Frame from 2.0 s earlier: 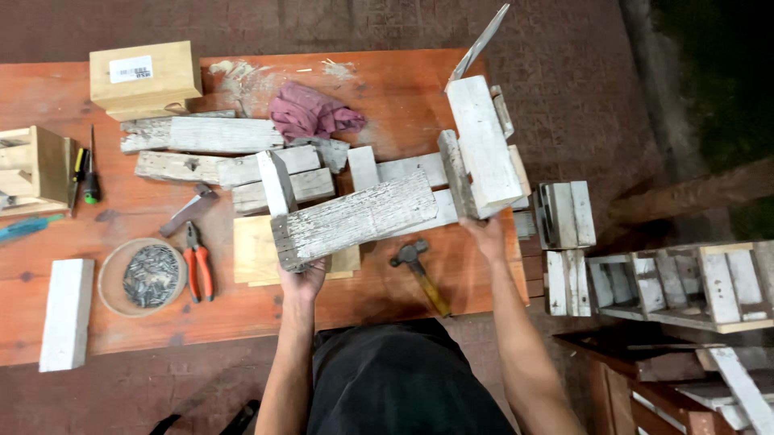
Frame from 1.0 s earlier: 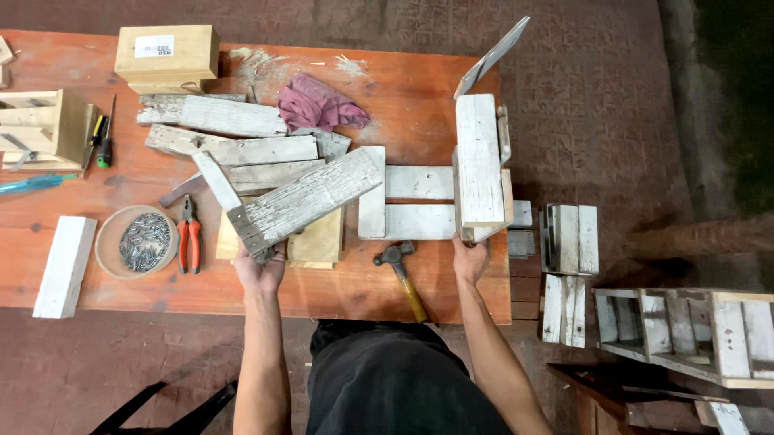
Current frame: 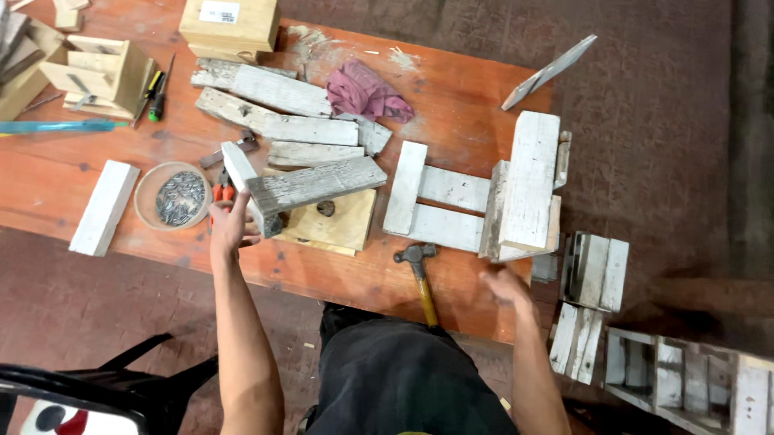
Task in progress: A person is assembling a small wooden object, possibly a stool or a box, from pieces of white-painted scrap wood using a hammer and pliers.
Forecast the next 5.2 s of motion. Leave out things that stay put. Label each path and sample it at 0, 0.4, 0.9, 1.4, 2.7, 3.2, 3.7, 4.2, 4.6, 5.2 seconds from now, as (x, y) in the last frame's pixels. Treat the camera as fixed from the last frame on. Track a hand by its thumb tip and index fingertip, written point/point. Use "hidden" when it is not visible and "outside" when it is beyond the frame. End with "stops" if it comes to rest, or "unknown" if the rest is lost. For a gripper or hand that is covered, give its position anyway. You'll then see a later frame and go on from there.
L-shaped weathered white plank piece: (308, 187) (313, 191) (317, 188) (372, 180) (416, 169) (365, 184) (331, 191) (300, 183) (268, 162) (332, 224)
yellow-handled hammer: (421, 275) (421, 275) (421, 275) (421, 275) (421, 275) (421, 275) (421, 275) (416, 263) (418, 266) (415, 236)
left hand: (244, 188)/(236, 206) (262, 195)/(237, 187) (270, 188)/(234, 184) (305, 161)/(290, 145) (354, 165)/(378, 161) (306, 180)/(304, 140) (278, 192)/(265, 149) (251, 190)/(239, 160) (219, 193)/(239, 164) (313, 244)/(332, 239)
right hand: (473, 270)/(483, 273) (358, 237)/(358, 236) (397, 245)/(392, 243) (533, 241)/(523, 250) (514, 152)/(515, 118) (462, 189)/(466, 170) (425, 233)/(425, 229) (406, 274)/(425, 263) (414, 252)/(413, 255) (410, 227)/(415, 236)

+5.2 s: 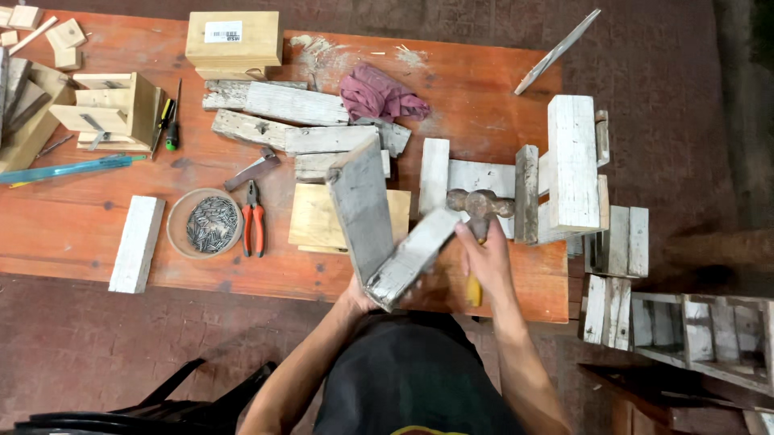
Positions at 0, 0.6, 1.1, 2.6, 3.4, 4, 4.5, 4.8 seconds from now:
L-shaped weathered white plank piece: (369, 230) (390, 225) (390, 215) (347, 215) (349, 214) stops
yellow-handled hammer: (478, 232) (458, 259) (445, 257) (376, 180) (340, 161) stops
left hand: (354, 251)/(370, 244) (399, 261)/(420, 258) (392, 265)/(418, 266) (351, 212)/(351, 185) stops
right hand: (464, 224)/(470, 232) (442, 260)/(449, 240) (428, 260)/(440, 249) (361, 178)/(370, 185) (329, 161)/(346, 152) (329, 165)/(347, 157) (334, 164)/(348, 150) (327, 162)/(345, 150)

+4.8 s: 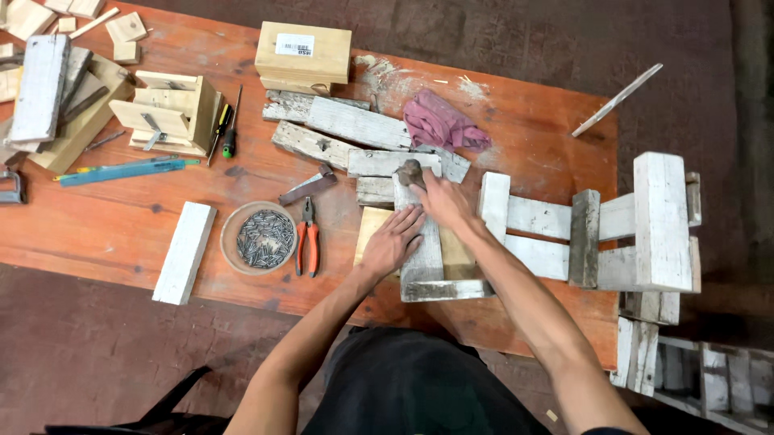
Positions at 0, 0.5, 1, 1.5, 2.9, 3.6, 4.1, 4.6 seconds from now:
L-shaped weathered white plank piece: (422, 242) (422, 241) (424, 241) (424, 240) (423, 237) (426, 233) (427, 231) (435, 230)
yellow-handled hammer: (423, 188) (423, 189) (425, 184) (430, 176) (452, 188) (524, 220) (533, 257) (528, 269)
left hand: (422, 240)/(425, 218) (424, 239)/(426, 219) (425, 237)/(427, 216) (427, 235)/(431, 213) (428, 235)/(434, 216) (414, 184)/(407, 176) (412, 182)/(408, 180) (424, 182)/(419, 175)
right hand: (409, 193)/(424, 180) (408, 191)/(423, 178) (413, 182)/(428, 173) (417, 178)/(432, 165) (438, 192)/(453, 180) (511, 223)/(524, 220) (526, 273)/(535, 260) (527, 260)/(535, 261)

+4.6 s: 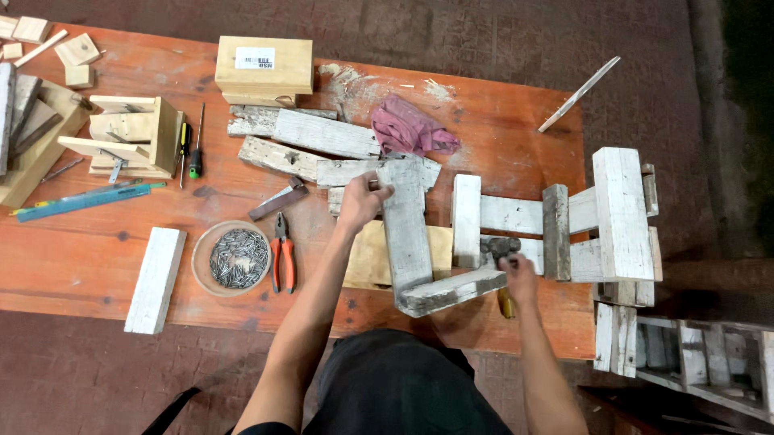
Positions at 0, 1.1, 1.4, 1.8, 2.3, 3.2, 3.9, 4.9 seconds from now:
L-shaped weathered white plank piece: (408, 237) (491, 269) (442, 298) (424, 308) (425, 305) (429, 308) (422, 304) (390, 289)
orange-handled pliers: (283, 251) (283, 251) (283, 251) (283, 251) (283, 251) (283, 251) (283, 251) (300, 243)
left hand: (393, 190)/(388, 183) (460, 271)/(468, 280) (430, 279)/(431, 291) (408, 287)/(406, 313) (405, 284)/(405, 314) (408, 289)/(409, 317) (399, 283)/(404, 313) (317, 260)/(314, 257)
right hand: (501, 260)/(509, 259) (497, 297)/(518, 271) (454, 304)/(451, 286) (438, 299)/(435, 296) (441, 297)/(436, 295) (445, 302)/(438, 298) (432, 299)/(422, 297) (395, 294)/(403, 299)

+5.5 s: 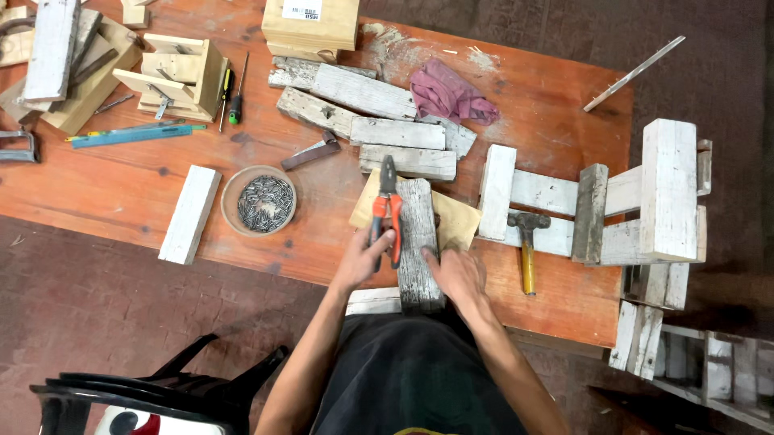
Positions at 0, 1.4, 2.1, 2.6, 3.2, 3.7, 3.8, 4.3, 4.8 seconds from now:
L-shaped weathered white plank piece: (416, 248) (417, 247) (417, 246) (416, 247) (414, 246) (413, 244) (414, 244) (410, 236) (402, 242)
orange-handled pliers: (387, 208) (457, 212) (458, 208) (462, 204) (451, 235) (459, 206) (454, 221) (464, 216) (469, 239)
left hand: (395, 226)/(395, 240) (404, 179)/(404, 184) (405, 176)/(407, 182) (410, 176)/(410, 181) (410, 175)/(410, 181) (407, 174)/(409, 182) (407, 174)/(409, 182) (399, 171)/(400, 174) (403, 198)/(409, 193)
right hand: (424, 248)/(442, 266) (462, 239)/(467, 220) (470, 231)/(469, 214) (481, 230)/(475, 210) (475, 262)/(469, 246) (472, 232)/(466, 213) (471, 247)/(466, 231) (465, 259)/(474, 239) (465, 273)/(478, 260)

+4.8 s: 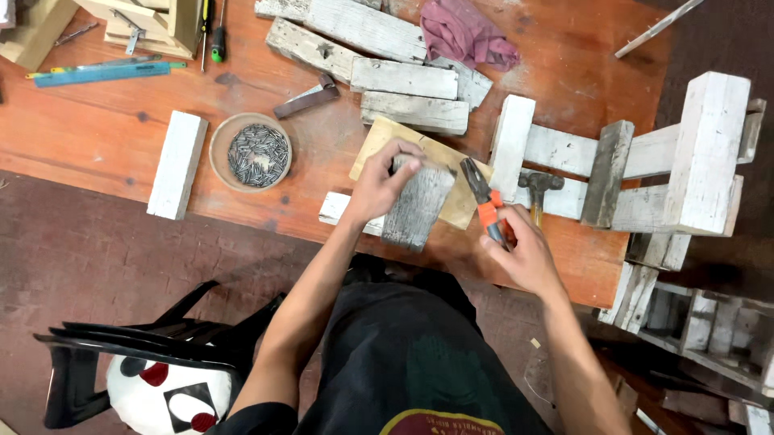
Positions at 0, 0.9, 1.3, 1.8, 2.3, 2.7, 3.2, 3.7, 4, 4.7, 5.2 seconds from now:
L-shaped weathered white plank piece: (414, 208) (417, 226) (421, 216) (426, 220) (429, 222) (429, 220) (430, 214) (425, 214) (421, 214) (423, 220) (427, 224)
orange-handled pliers: (489, 208) (481, 272) (462, 268) (465, 243) (467, 243) (469, 245) (479, 249) (476, 246) (465, 243) (459, 242) (468, 247)
left hand: (417, 159)/(423, 153) (432, 219)/(438, 209) (444, 185)/(453, 178) (449, 186)/(457, 174) (458, 188)/(459, 183) (458, 189)/(459, 182) (460, 182)/(459, 176) (448, 172)/(450, 168) (444, 174)/(449, 170) (448, 182)/(452, 174) (459, 190)/(458, 184)
right hand: (479, 240)/(493, 227) (503, 293)/(483, 292) (456, 286)/(460, 257) (446, 275)/(468, 265) (442, 277)/(477, 267) (457, 281)/(482, 262) (457, 277)/(484, 264) (457, 276)/(479, 276) (446, 277)/(465, 276) (427, 274)/(455, 268) (439, 283)/(465, 266)

